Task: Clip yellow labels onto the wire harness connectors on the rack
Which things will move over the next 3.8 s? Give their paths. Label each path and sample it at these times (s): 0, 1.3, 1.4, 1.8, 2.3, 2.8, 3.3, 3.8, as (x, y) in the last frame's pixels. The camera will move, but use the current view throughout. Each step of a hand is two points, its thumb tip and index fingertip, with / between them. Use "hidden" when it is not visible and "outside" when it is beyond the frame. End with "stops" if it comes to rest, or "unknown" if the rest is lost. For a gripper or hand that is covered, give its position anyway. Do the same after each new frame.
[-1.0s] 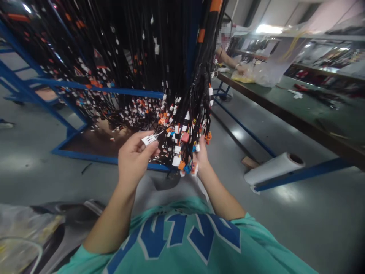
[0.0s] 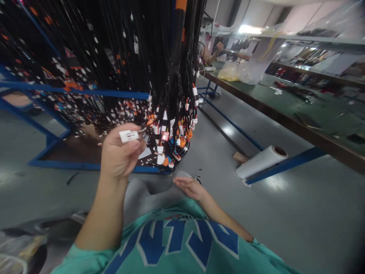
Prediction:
black wire harness with white connector: (129, 136) (184, 159) (183, 159) (175, 157) (176, 156) (181, 155) (182, 152) (184, 156)
left hand: (146, 140)/(139, 131) (184, 159)/(192, 156) (182, 158)/(192, 156) (189, 158)/(187, 160) (194, 161)/(188, 161) (192, 157)/(193, 157) (182, 157)/(185, 145) (181, 159)/(184, 153)
right hand: (180, 184)/(177, 178) (188, 160)/(185, 141) (187, 160)/(184, 140) (190, 158)/(186, 153) (193, 160)/(187, 159) (200, 153)/(197, 153) (196, 158)/(191, 156) (190, 157)/(187, 158)

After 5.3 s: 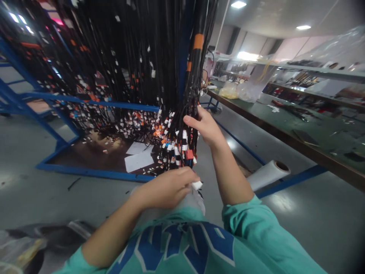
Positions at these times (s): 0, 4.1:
left hand: (187, 190)/(195, 191) (118, 91)/(126, 77)
right hand: (184, 116)/(183, 112) (202, 69)/(203, 75)

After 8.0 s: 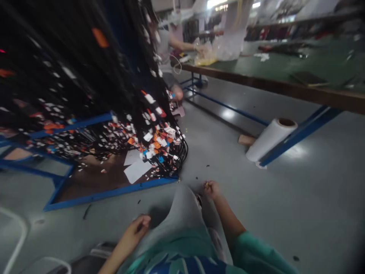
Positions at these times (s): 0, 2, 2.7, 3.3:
black wire harness with orange connectors: hidden (77, 222) (31, 269) (81, 227)

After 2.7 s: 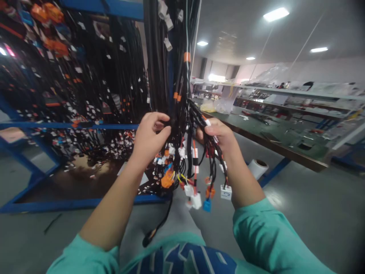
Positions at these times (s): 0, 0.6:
left hand: (170, 129)/(169, 122) (183, 136)/(182, 134)

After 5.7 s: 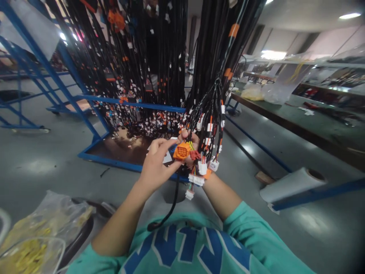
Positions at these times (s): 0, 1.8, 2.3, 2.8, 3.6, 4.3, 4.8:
black wire harness with orange connectors: (197, 145) (215, 143) (213, 145) (203, 143) (210, 145) (214, 149) (212, 151)
yellow slotted clip: hidden hidden hidden hidden (228, 158) (220, 151) (215, 152)
left hand: (181, 160)/(177, 141) (208, 147)/(203, 130) (202, 137)/(197, 130) (204, 145)/(199, 139) (212, 148)/(209, 134) (219, 158)/(215, 147) (214, 159)/(215, 147)

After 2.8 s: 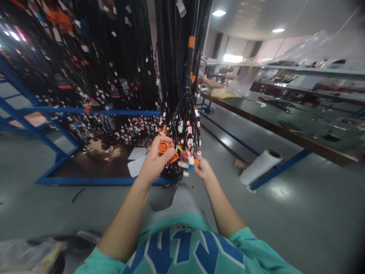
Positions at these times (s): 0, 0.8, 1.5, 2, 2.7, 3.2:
black wire harness with orange connectors: (174, 147) (181, 147) (184, 151) (183, 153) stops
yellow slotted clip: hidden (198, 157) (189, 153) (185, 153) stops
left hand: (175, 148)/(170, 143) (182, 151)/(179, 137) (190, 159)/(185, 149) (186, 161)/(186, 149) (185, 161)/(187, 154) (184, 161)/(186, 150)
right hand: (192, 154)/(191, 155) (198, 162)/(197, 153) (188, 156)/(190, 152) (188, 153)/(190, 151) (184, 160)/(187, 150) (191, 154)/(187, 147)

